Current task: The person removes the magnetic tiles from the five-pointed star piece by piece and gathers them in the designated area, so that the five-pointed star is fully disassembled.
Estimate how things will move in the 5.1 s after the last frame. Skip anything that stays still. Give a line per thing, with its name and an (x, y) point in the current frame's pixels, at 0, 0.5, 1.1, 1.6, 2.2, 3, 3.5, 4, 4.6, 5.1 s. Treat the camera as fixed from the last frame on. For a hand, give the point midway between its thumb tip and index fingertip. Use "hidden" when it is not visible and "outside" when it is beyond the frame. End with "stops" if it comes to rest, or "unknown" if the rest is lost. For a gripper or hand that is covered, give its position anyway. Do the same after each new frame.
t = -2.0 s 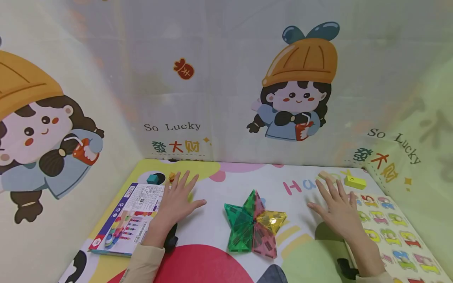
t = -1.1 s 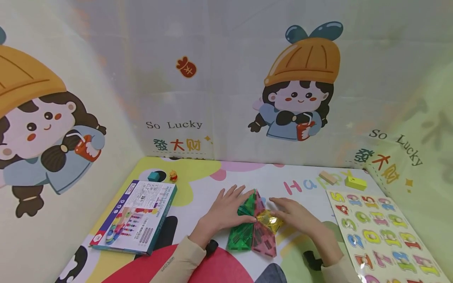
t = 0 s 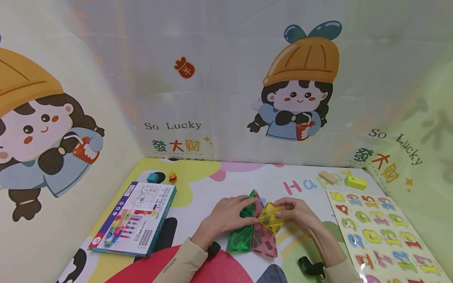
yellow triangular magnetic tile: (269, 212) (279, 197) (280, 187) stops
yellow triangular magnetic tile: (275, 226) (275, 226) (275, 226) (275, 226) (271, 224) (288, 203) (283, 200) (281, 199) (286, 199) (286, 199)
right hand: (275, 212) (286, 198) (289, 189) (278, 205) (275, 227) (293, 203) (291, 198) (289, 199) (267, 219) (268, 216)

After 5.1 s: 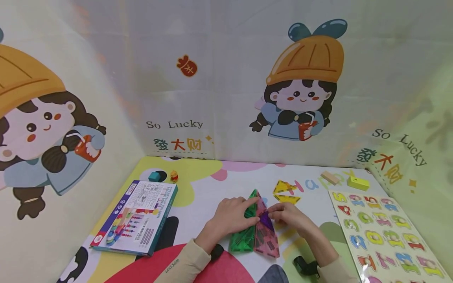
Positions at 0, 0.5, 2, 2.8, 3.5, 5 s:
purple triangular magnetic tile: (266, 220) (267, 221) (284, 223) stops
long pink triangular magnetic tile: (260, 206) (260, 206) (260, 206) (261, 204) (262, 203) (322, 216)
right hand: (270, 216) (271, 215) (289, 217) (262, 209) (265, 204) (328, 214)

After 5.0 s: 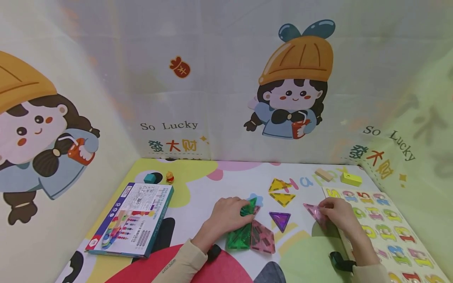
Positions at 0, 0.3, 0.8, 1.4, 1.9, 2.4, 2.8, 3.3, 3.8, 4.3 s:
green triangular magnetic tile: (251, 205) (251, 205) (251, 205) (249, 201) (249, 201) (251, 201) (253, 201) (258, 201) (295, 205) (309, 225)
right hand: (322, 210) (312, 202) (258, 198) (251, 195) (252, 195) (258, 196) (258, 197) (264, 196) (302, 200) (304, 213)

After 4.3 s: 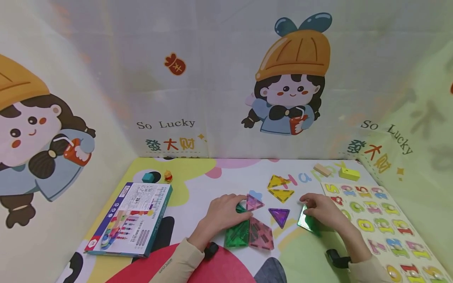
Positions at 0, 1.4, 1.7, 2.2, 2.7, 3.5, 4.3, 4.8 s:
small pink triangular magnetic tile: (253, 203) (251, 200) (255, 200) (277, 234) (281, 243) stops
green triangular magnetic tile: hidden hidden hidden hidden hidden (232, 211) (231, 198) (235, 185)
joined pink magnetic tiles: (261, 235) (261, 235) (261, 235) (261, 235) (261, 235) (255, 242) (255, 243) (257, 248)
left hand: (250, 207) (248, 215) (246, 216) (245, 217) (244, 218) (229, 209) (225, 199) (227, 188)
right hand: (303, 209) (253, 201) (260, 199) (282, 230) (287, 241) (242, 219) (241, 222) (243, 226)

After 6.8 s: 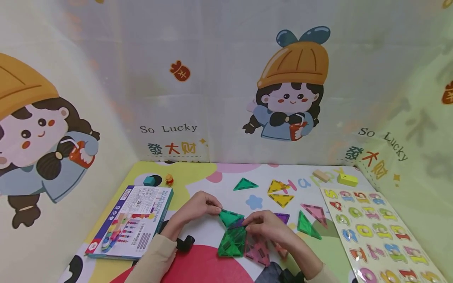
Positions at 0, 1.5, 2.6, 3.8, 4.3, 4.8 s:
green triangular magnetic tile: (229, 218) (248, 201) stops
purple triangular magnetic tile: (237, 224) (237, 224) (240, 217) (245, 218) stops
joined pink magnetic tiles: (257, 250) (256, 251) (257, 258) stops
left hand: (221, 212) (235, 211) (233, 223) (236, 246) stops
right hand: (244, 229) (246, 232) (245, 242) (242, 241) (241, 241) (239, 245)

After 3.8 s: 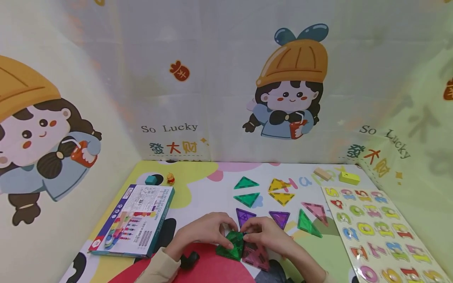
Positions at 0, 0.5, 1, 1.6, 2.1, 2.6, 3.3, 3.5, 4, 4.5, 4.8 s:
green triangular magnetic tile: (231, 238) (232, 239) (233, 239) (230, 240) (220, 227) (211, 193) (211, 187) stops
joined pink magnetic tiles: (256, 255) (255, 257) (255, 257) (255, 258) (255, 258) (255, 258) (255, 258) (253, 258) (253, 257) (249, 261) (248, 262)
left hand: (235, 243) (234, 244) (233, 242) (232, 245) (223, 229) (213, 194) (210, 189) (220, 210) (226, 243) (220, 247) (219, 249)

